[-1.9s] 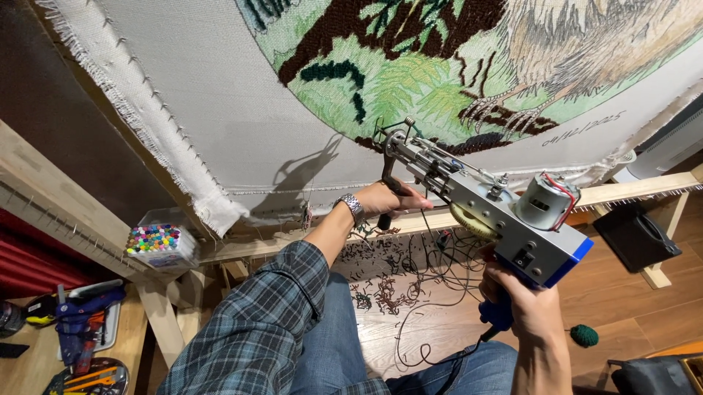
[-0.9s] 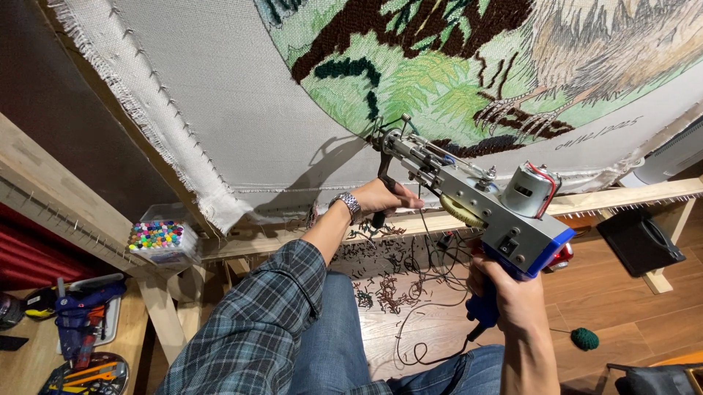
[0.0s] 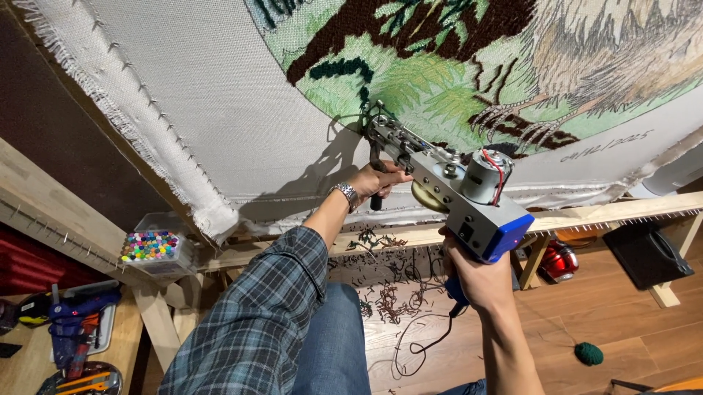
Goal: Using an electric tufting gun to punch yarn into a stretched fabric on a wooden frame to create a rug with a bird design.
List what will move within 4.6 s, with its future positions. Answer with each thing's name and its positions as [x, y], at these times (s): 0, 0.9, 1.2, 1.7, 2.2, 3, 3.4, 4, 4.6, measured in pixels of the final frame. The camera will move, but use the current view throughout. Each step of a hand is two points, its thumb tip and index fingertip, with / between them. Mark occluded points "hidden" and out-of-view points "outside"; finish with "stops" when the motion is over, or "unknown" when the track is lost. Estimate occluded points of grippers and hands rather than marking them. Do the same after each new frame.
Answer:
silver and blue electric tufting gun: [455, 195] [520, 240] [522, 241] [488, 247] [281, 219] [270, 272] [331, 222] [436, 224] [494, 233]
dark green yarn ball: [589, 353] [589, 353] [589, 353] [589, 353] [589, 353] [427, 362] hidden hidden hidden
left hand: [407, 177]/[408, 170] [437, 205]/[418, 213] [441, 210]/[447, 212] [407, 216]/[399, 219] [337, 231]/[335, 230] [279, 224]/[277, 226] [277, 218]/[275, 226] [360, 207]/[356, 210] [415, 213]/[417, 211]
right hand: [453, 244]/[445, 239] [509, 294]/[504, 290] [508, 297]/[507, 288] [478, 313]/[468, 291] [493, 320]/[504, 336] [384, 162]/[381, 154] [416, 283]/[381, 243] [437, 264]/[442, 274] [484, 281]/[489, 287]

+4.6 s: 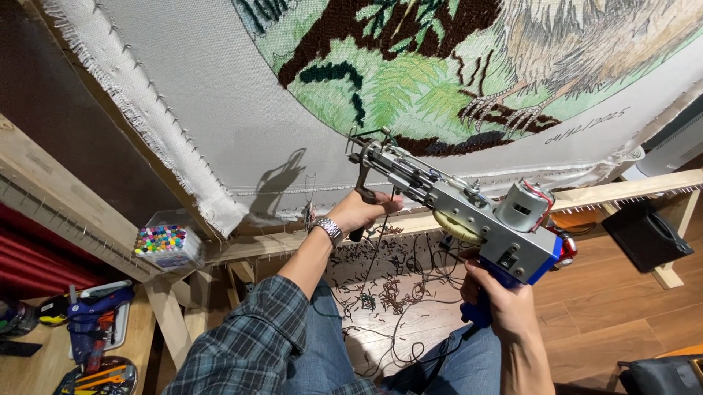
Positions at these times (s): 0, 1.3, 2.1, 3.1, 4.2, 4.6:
silver and blue electric tufting gun: [476, 219] [458, 200] [453, 191] [502, 232] [510, 238] [489, 227]
left hand: [400, 205]/[403, 203] [402, 177]/[390, 179] [399, 166]/[392, 158] [421, 185]/[396, 193] [426, 207]/[427, 208] [416, 209]/[409, 217]
right hand: [468, 265]/[473, 272] [449, 241]/[450, 246] [446, 227]/[446, 240] [490, 279]/[493, 283] [496, 286]/[494, 277] [477, 281]/[480, 278]

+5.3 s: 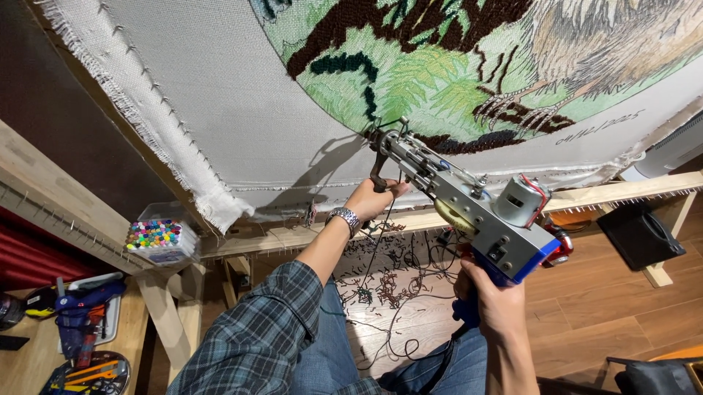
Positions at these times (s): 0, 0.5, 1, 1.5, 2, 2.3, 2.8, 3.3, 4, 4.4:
silver and blue electric tufting gun: [476, 213] [448, 190] [464, 197] [499, 221] [523, 229] [521, 231] [508, 230] [501, 231] [494, 232] [488, 228]
left hand: [409, 184]/[401, 184] [398, 165]/[392, 162] [410, 175]/[401, 168] [427, 184]/[393, 184] [374, 125]/[378, 128] [399, 208]/[406, 174] [419, 204]/[423, 197] [417, 202]/[413, 213] [398, 223]/[405, 227] [414, 210]/[404, 208]
right hand: [464, 263]/[475, 267] [439, 232]/[436, 243] [451, 242]/[452, 250] [484, 269]/[483, 271] [501, 274]/[498, 267] [501, 280]/[499, 269] [497, 283]/[491, 267] [492, 284]/[490, 270] [489, 284]/[485, 269] [481, 282]/[485, 272]

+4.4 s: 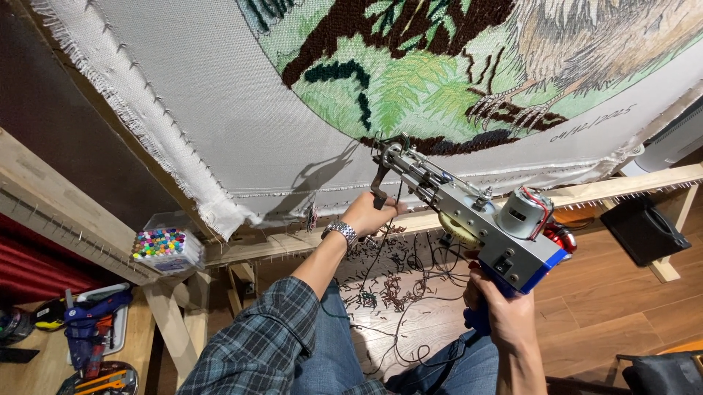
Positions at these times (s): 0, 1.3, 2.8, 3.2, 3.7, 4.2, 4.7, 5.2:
silver and blue electric tufting gun: [480, 223] [437, 199] [494, 233] [501, 237] [487, 234] [468, 224] [461, 216] [436, 204]
left hand: [408, 208]/[399, 207] [378, 177]/[372, 172] [382, 184]/[386, 172] [365, 139]/[367, 139] [401, 210]/[402, 180] [407, 199]/[397, 197] [405, 190]/[393, 190] [394, 183]/[387, 178]
right hand: [474, 275]/[478, 266] [433, 254]/[442, 242] [482, 284]/[483, 278] [490, 286]/[486, 268] [477, 280]/[472, 262] [460, 274]/[463, 270] [449, 266]/[450, 258] [432, 250]/[432, 249]

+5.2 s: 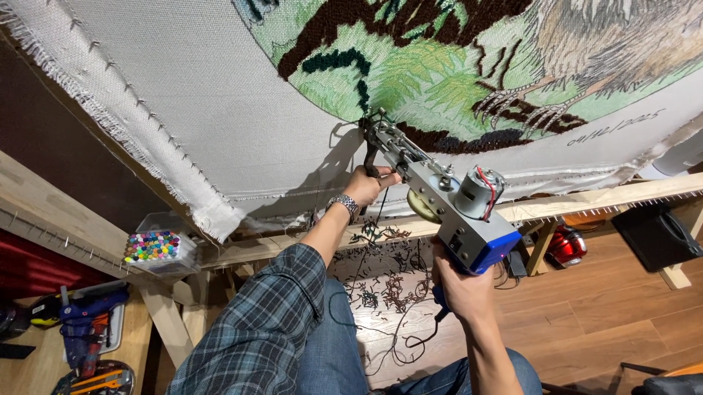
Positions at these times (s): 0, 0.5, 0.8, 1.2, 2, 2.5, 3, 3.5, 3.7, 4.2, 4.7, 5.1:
silver and blue electric tufting gun: [445, 205] [449, 204] [471, 224] [517, 247] [480, 230] [448, 210] [453, 209] [489, 231] [509, 242] [484, 237] [473, 225] [454, 215]
left hand: [401, 181]/[394, 176] [405, 174]/[396, 170] [412, 190]/[409, 197] [431, 207]/[431, 219] [418, 214]/[414, 202] [404, 186]/[393, 175] [407, 181]/[395, 170] [416, 188]/[415, 212] [430, 197]/[430, 200] [424, 213]/[410, 223] [420, 203]/[414, 202] [406, 191]/[398, 182]
right hand: [439, 253]/[440, 252] [443, 255]/[447, 247] [464, 279]/[472, 281] [499, 301]/[499, 285] [470, 285]/[473, 274] [443, 260]/[450, 240] [447, 257]/[452, 246] [480, 291]/[486, 285] [495, 300]/[493, 280] [479, 296]/[480, 281] [466, 279]/[474, 279] [449, 263]/[448, 264]

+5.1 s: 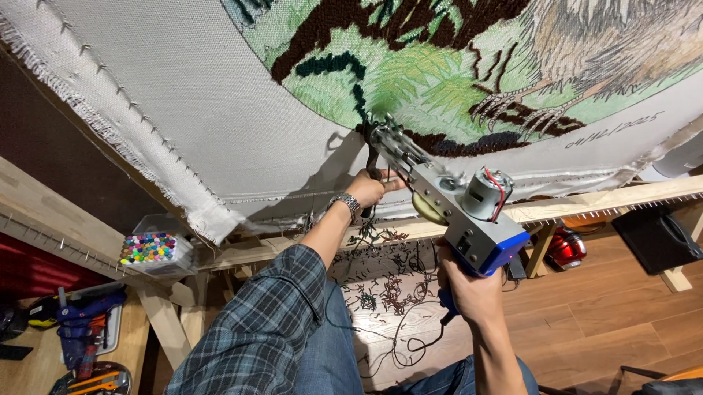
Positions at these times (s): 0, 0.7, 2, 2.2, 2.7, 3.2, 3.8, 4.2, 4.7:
silver and blue electric tufting gun: [451, 207] [477, 219] [542, 260] [531, 258] [512, 258] [494, 260] [494, 259] [494, 257] [489, 244]
left hand: [404, 185]/[396, 176] [416, 186]/[407, 192] [388, 184]/[389, 185] [405, 231]/[416, 197] [422, 212]/[421, 214] [412, 217]/[408, 228] [404, 225]/[399, 231] [401, 229]/[397, 233] [414, 219]/[399, 207]
right hand: [446, 254]/[444, 254] [468, 276]/[477, 274] [514, 310]/[518, 296] [507, 313]/[508, 293] [498, 310]/[495, 292] [480, 302]/[481, 300] [475, 301]/[478, 300] [475, 302]/[483, 305] [473, 289]/[472, 283]

